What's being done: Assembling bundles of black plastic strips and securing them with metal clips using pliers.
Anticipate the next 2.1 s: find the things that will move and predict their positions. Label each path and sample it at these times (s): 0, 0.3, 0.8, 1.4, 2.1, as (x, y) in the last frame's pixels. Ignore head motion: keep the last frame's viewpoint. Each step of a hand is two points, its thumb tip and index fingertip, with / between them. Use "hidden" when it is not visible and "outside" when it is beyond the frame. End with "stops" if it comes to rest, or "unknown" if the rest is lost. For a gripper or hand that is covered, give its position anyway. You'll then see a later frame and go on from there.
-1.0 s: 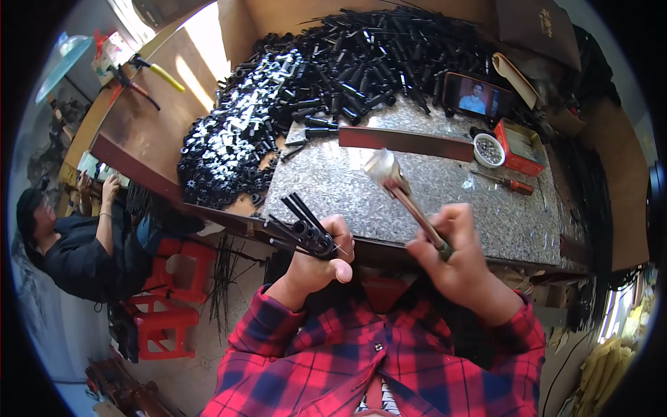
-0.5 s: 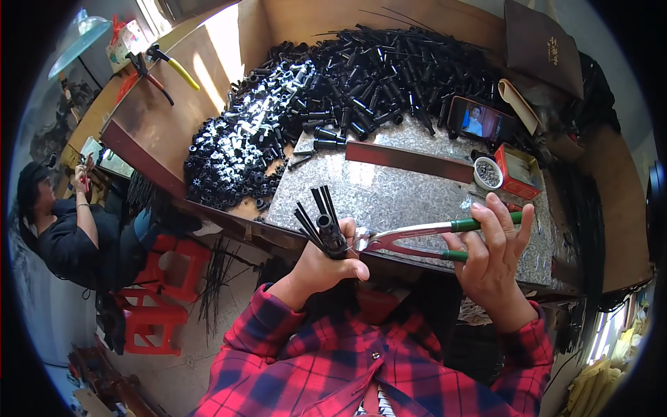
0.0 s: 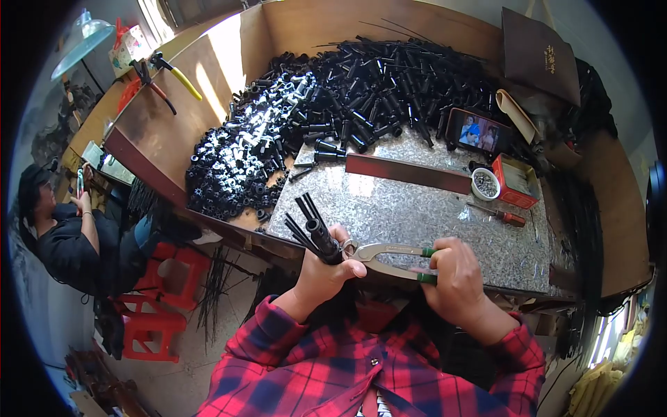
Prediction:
green-handled metal pliers: (391, 261) (383, 261) (396, 253) (386, 263) (379, 285)
black plastic strip bundle with hub: (318, 235) (310, 236) (312, 236) (306, 244) (303, 259)
left hand: (368, 270)/(345, 254) (364, 261)/(340, 252) (363, 273)/(337, 253) (361, 273)/(339, 258) (337, 291)/(327, 256)
right hand: (422, 271)/(437, 262) (413, 277)/(427, 265) (424, 253)/(444, 242) (412, 272)/(431, 265) (404, 311)/(419, 288)

